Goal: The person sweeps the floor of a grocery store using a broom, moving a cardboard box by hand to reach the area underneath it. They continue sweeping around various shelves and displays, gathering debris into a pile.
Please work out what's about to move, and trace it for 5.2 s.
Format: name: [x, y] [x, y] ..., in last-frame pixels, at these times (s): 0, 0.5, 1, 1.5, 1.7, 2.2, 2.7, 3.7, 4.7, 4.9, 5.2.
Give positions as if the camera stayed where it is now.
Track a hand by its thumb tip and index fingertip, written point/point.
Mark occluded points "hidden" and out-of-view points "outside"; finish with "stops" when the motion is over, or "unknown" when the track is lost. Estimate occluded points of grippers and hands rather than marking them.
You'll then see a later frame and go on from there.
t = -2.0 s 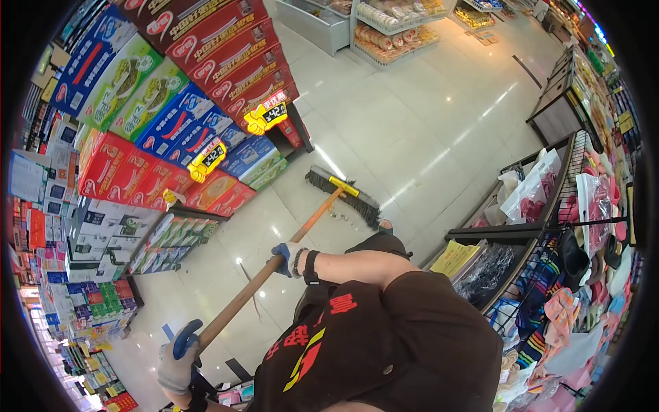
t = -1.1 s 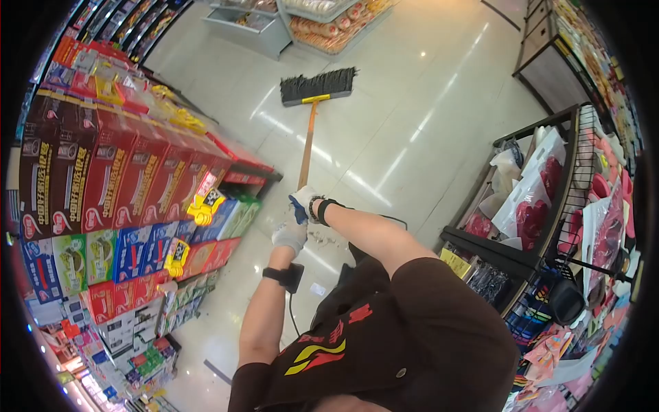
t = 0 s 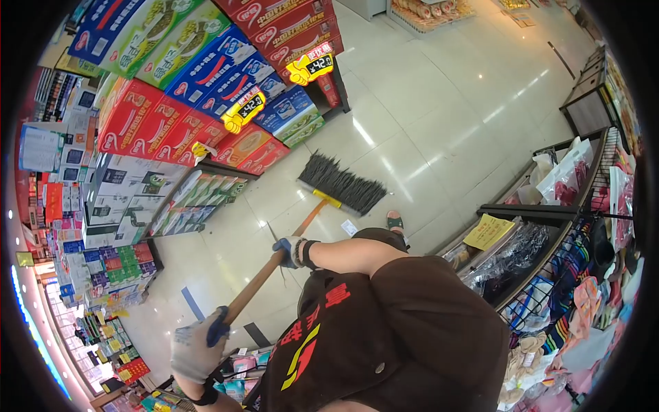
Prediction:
push broom with wooden handle: [305, 226] [342, 207] [501, 117] [495, 144] [477, 160] [340, 230] [289, 277] [435, 262] [229, 315] [220, 317] [222, 296]
left hand: [226, 334]/[222, 312] [170, 371]/[168, 350] [451, 178]/[441, 144] [441, 172]/[431, 162] [419, 195]/[412, 187] [246, 274]/[248, 260] [160, 338]/[161, 327] [353, 316]/[365, 294] [135, 344]/[135, 337] [116, 345]/[114, 330] [127, 334]/[125, 323]
right hand: [273, 247]/[276, 249] [275, 230]/[278, 236] [456, 114]/[457, 116] [466, 154]/[465, 157] [430, 173]/[430, 176] [294, 223]/[294, 223] [262, 243]/[264, 246] [407, 242]/[406, 243] [228, 276]/[229, 280] [209, 280]/[212, 283] [226, 264]/[228, 265]

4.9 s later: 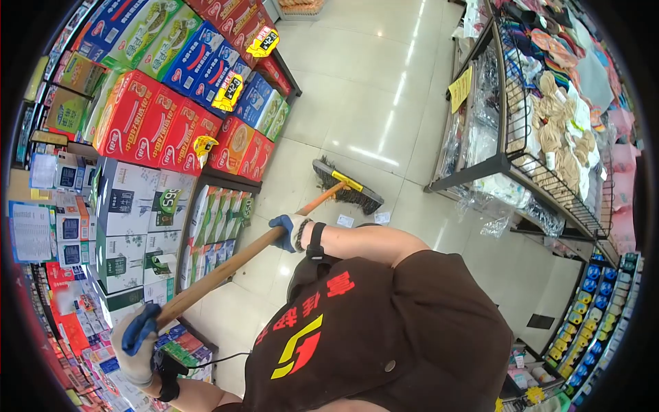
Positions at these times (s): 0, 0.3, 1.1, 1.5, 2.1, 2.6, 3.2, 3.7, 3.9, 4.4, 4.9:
push broom with wooden handle: [309, 208] [299, 171] [274, 283] [234, 350] [205, 309] [237, 246] [213, 327] [210, 377] [208, 390] outside [194, 394]
left hand: [156, 330]/[149, 309] [177, 311]/[169, 292] [234, 367]/[226, 352] outside [180, 404]/[168, 393] [225, 311]/[221, 303] [207, 383]/[202, 376] outside outside outside outside
right hand: [272, 220]/[275, 225] [281, 186]/[283, 189] [267, 289]/[269, 292] [234, 351]/[238, 352] [208, 306]/[212, 308] [247, 252]/[249, 252] [226, 324]/[229, 326] [224, 375]/[228, 376] [223, 386]/[226, 387] outside [200, 380]/[203, 382]

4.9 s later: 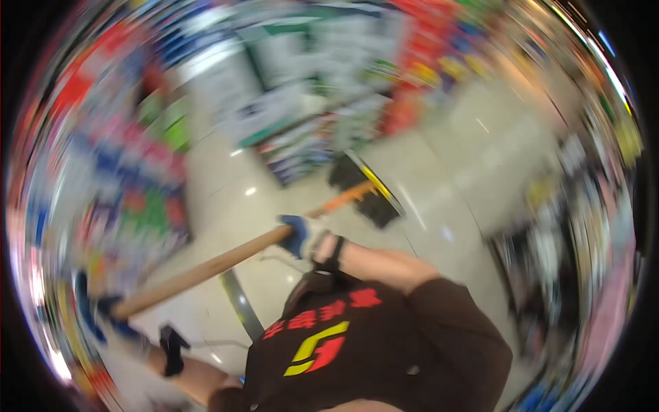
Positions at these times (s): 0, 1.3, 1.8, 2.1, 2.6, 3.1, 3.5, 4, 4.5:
push broom with wooden handle: [317, 212] [386, 241] [313, 251] [371, 246] [459, 274] [388, 284] [281, 288] [259, 282] [273, 277]
left hand: [91, 305]/[82, 280] [296, 257]/[312, 239] [157, 267]/[168, 240] [175, 231]/[191, 203] [423, 270]/[432, 256] [311, 282]/[327, 270] [168, 280]/[181, 268] [114, 276]/[120, 258] [189, 301]/[197, 288]
right hand: [281, 217]/[279, 224] [346, 233]/[345, 236] [272, 232]/[272, 234] [323, 220]/[322, 222] [438, 256]/[434, 257] [368, 267]/[365, 267] [277, 262]/[276, 262] [250, 253]/[251, 256] [267, 266]/[267, 266]

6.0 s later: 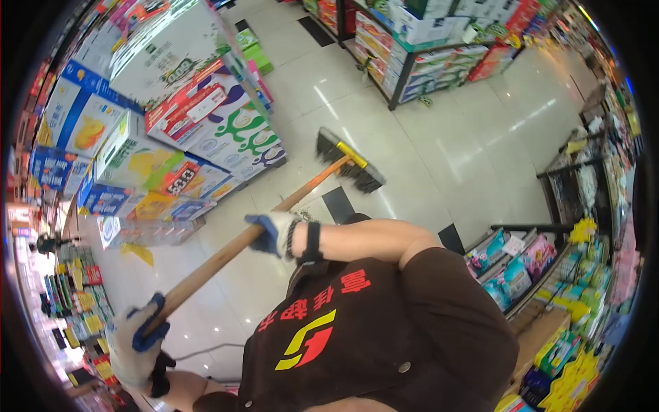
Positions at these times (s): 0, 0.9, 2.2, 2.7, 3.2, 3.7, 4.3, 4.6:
push broom with wooden handle: [290, 202] [276, 207] [266, 273] [406, 240] [317, 261] [201, 293] [221, 320] [284, 319]
left hand: [165, 329]/[156, 299] [213, 285]/[216, 265] [157, 357]/[151, 343] [342, 270]/[355, 254] [227, 299]/[239, 285] [123, 326]/[126, 317] [113, 334]/[113, 327] [183, 338]/[190, 330]
right hand: [249, 214]/[251, 225] [266, 223]/[270, 225] [241, 250]/[243, 253] [369, 229]/[365, 231] [289, 256]/[292, 259] [201, 275]/[203, 277] [212, 283]/[212, 285] [280, 282]/[277, 283]

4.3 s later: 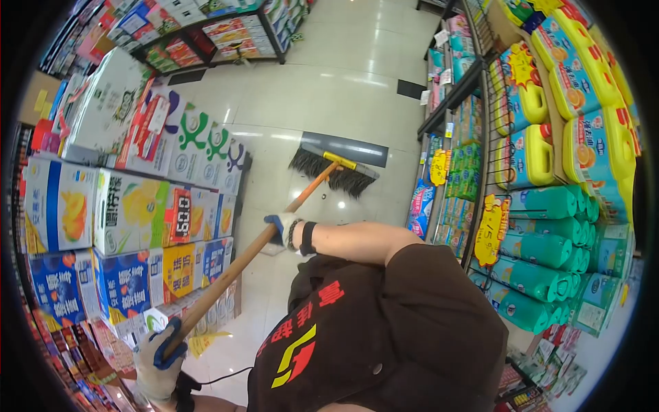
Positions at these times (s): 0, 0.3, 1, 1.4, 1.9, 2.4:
push broom with wooden handle: [295, 204] [350, 169] [317, 293] [282, 341] [244, 337] [236, 272]
left hand: [184, 351]/[173, 325] [274, 257]/[271, 232] [251, 363]/[255, 348] outside/[219, 404] outside [230, 336]/[221, 324]
right hand: [266, 215]/[268, 222] [323, 179]/[322, 184] [299, 281]/[301, 282] [269, 313]/[270, 314] [231, 320]/[234, 319] [232, 277]/[234, 279]

